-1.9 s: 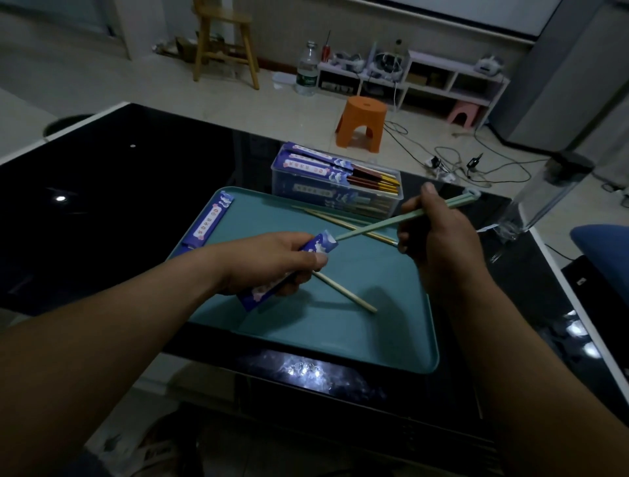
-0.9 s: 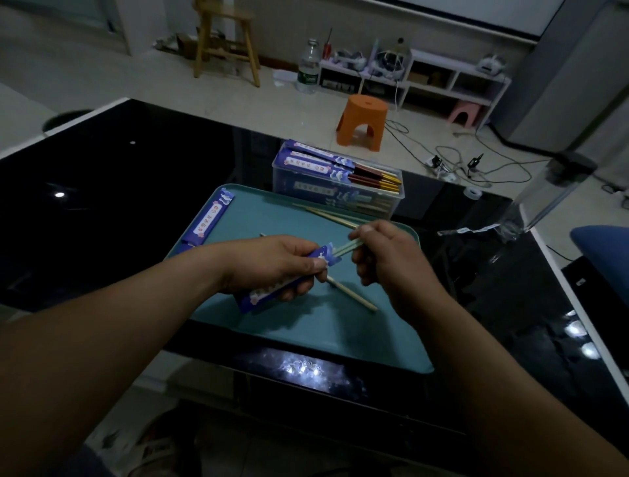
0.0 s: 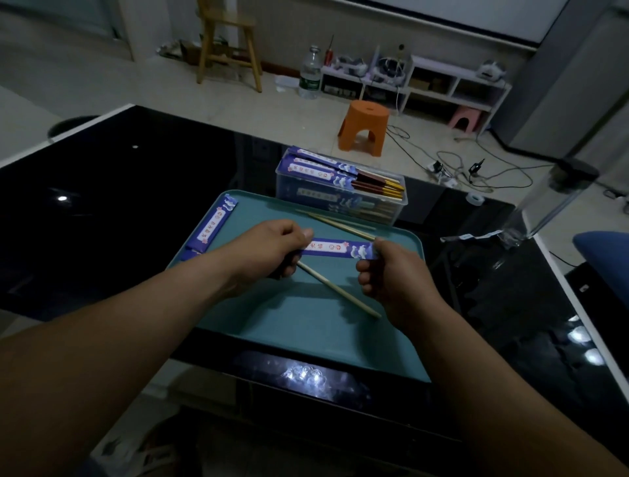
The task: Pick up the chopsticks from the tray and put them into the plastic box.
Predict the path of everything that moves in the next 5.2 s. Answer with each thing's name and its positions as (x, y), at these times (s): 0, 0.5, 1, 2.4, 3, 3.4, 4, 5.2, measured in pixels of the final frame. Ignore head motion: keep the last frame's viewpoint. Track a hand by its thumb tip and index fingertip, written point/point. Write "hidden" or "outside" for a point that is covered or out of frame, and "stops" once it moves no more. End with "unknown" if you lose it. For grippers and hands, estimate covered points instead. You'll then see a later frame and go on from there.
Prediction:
blue paper chopstick sleeve: (324, 248) (321, 246) (324, 234) (336, 170) stops
pair of wooden chopsticks: (329, 283) (329, 283) (329, 283) (316, 287) (324, 283) (324, 288) (337, 229) (387, 244)
blue paper chopstick sleeve: (210, 225) (210, 225) (210, 225) (210, 225) (210, 225) (210, 225) (210, 225) (256, 236)
left hand: (311, 230)/(303, 246) (305, 232)/(294, 243) (295, 210)/(291, 216) (297, 264)/(298, 257) (302, 269)/(295, 264) (303, 279)/(298, 275) (318, 241)/(311, 261) (243, 248)/(242, 235)
right hand: (375, 244)/(361, 251) (370, 243)/(357, 253) (376, 240)/(371, 242) (369, 259)/(368, 258) (346, 290)/(350, 286) (344, 294)/(347, 290) (341, 244)/(342, 265) (369, 234)/(353, 254)

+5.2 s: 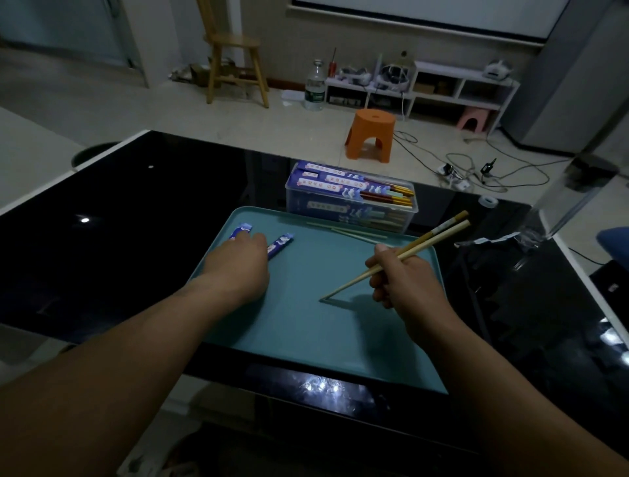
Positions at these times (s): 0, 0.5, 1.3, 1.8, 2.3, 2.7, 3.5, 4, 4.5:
pair of wooden chopsticks: (398, 256) (402, 255) (398, 254) (443, 232) (435, 234) (407, 245) (363, 273) stops
blue paper chopstick sleeve: (269, 251) (321, 270) (334, 271) (317, 257) (315, 258) (330, 268) (308, 301) (308, 304) (312, 300)
left hand: (257, 263)/(256, 251) (307, 275)/(312, 269) (340, 278)/(339, 274) (330, 263)/(331, 254) (328, 264)/(326, 257) (343, 274)/(341, 266) (333, 285)/(326, 291) stops
right hand: (380, 245)/(366, 265) (384, 244)/(370, 264) (373, 246)/(360, 264) (423, 223)/(405, 235) (422, 221)/(406, 232) (391, 235)/(386, 244) (399, 243)/(380, 254) (394, 232)/(379, 247) (384, 250)/(381, 259)

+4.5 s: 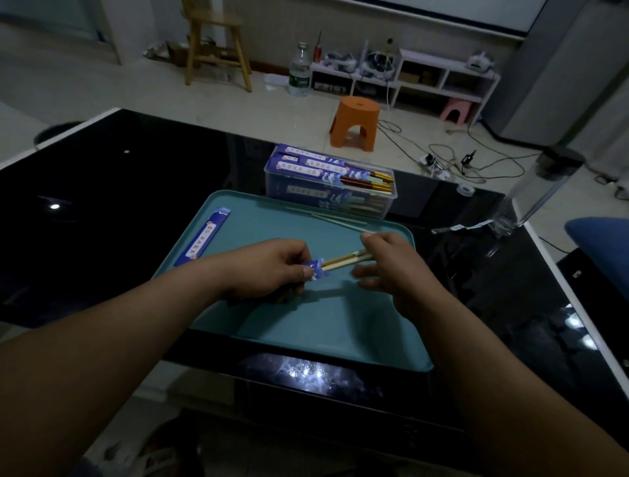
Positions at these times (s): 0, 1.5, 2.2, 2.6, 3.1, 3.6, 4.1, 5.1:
pair of wooden chopsticks: (340, 262) (332, 268) (359, 167) (363, 169) (368, 171) stops
blue paper chopstick sleeve: (288, 283) (298, 258) (313, 158) stops
pair of pale green chopsticks: (332, 218) (332, 218) (332, 218) (332, 218) (332, 218) (319, 213) (311, 227) (322, 286)
left hand: (313, 270)/(305, 274) (309, 264)/(318, 237) (274, 223)/(267, 186) (271, 227)/(266, 198) (272, 232)/(266, 204) (274, 235)/(269, 211) (278, 240)/(275, 220) (303, 283)/(297, 278)
right hand: (362, 234)/(359, 243) (324, 276)/(328, 263) (355, 167)/(353, 161) (331, 177)/(336, 158) (373, 234)/(375, 245) (339, 233)/(344, 224) (345, 237)/(341, 231) (345, 288)/(349, 284)

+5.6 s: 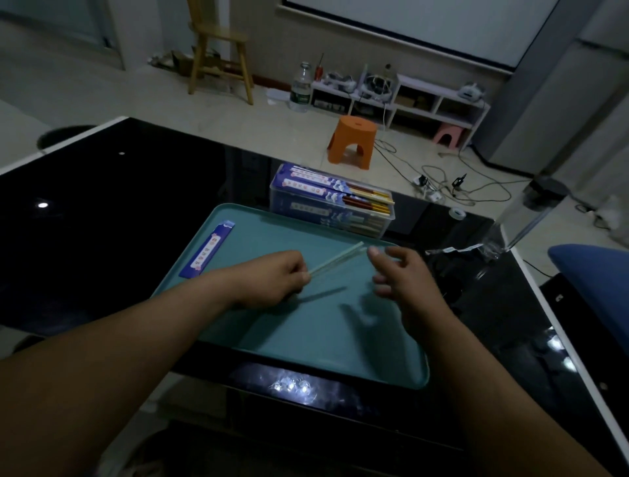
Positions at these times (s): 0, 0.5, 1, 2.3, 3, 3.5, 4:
pair of pale green chopsticks: (322, 266) (332, 256) (353, 264) (392, 249) (381, 245) (352, 256) (340, 269)
blue paper chopstick sleeve: (206, 250) (229, 224) (228, 233) (312, 263) (310, 271) (283, 292) (281, 296)
left hand: (309, 276)/(303, 283) (232, 245)/(221, 228) (233, 259)/(216, 236) (308, 262)/(302, 274) (319, 281)/(303, 281) (322, 270)/(316, 289) (321, 275)/(316, 292)
right hand: (368, 248)/(378, 251) (325, 242)/(336, 261) (345, 243)/(349, 266) (383, 236)/(374, 247) (387, 225)/(376, 237) (373, 230)/(365, 240) (352, 244)/(335, 253)

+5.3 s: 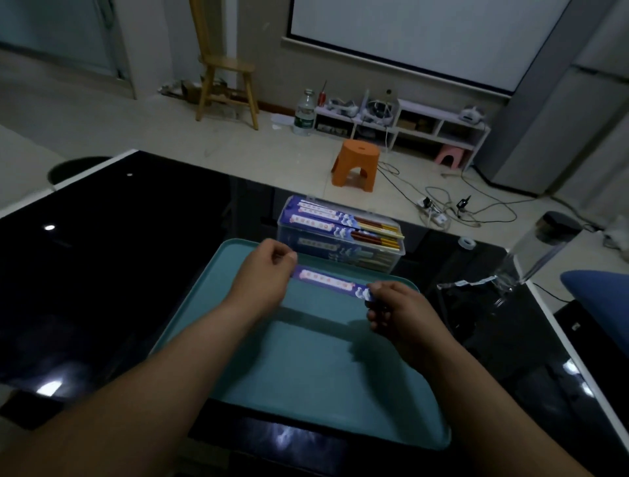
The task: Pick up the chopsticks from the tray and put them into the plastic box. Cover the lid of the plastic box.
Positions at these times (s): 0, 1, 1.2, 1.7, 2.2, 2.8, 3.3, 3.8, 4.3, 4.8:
blue paper chopstick sleeve: (324, 280) (349, 214) (345, 216) (339, 210) (339, 210) (339, 210) (339, 210) (339, 210) (339, 210) hidden
clear plastic box lid: hidden (346, 203) (346, 203) (346, 203) (346, 203) (346, 203) (343, 208) (353, 184) (356, 187) (350, 215)
left hand: (292, 253)/(292, 258) (343, 229)/(338, 203) (343, 238)/(335, 207) (330, 244)/(331, 211) (331, 239)/(324, 214) (334, 244)/(332, 208) (343, 231)/(334, 205) (320, 192)/(301, 159) (319, 159)/(313, 152) (300, 218)/(319, 199)
right hand: (369, 290)/(365, 293) (354, 229)/(359, 216) (348, 232)/(355, 213) (338, 246)/(343, 215) (335, 243)/(349, 208) (333, 249)/(343, 211) (393, 208)/(392, 219) (402, 206)/(401, 199) (416, 184)/(415, 184) (396, 236)/(395, 223)

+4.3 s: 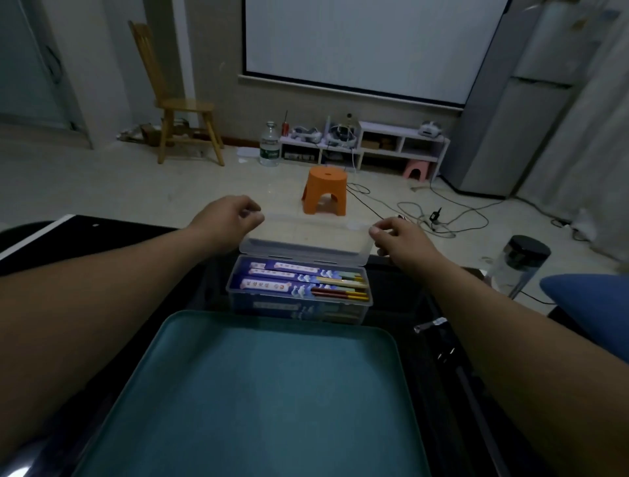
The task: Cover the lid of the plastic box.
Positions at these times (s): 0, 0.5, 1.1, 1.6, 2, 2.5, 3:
clear plastic box lid: (310, 236) (305, 271) (304, 277) (298, 276) stops
left hand: (264, 212)/(259, 204) (248, 282)/(268, 258) (256, 303)/(257, 282) (273, 302)/(283, 259) (288, 279)/(283, 266) (288, 272)/(290, 249) (285, 270)/(289, 248)
right hand: (372, 226)/(372, 226) (358, 288)/(356, 272) (355, 304)/(357, 290) (329, 311)/(329, 266) (316, 280)/(326, 274) (314, 274)/(320, 252) (313, 273)/(319, 252)

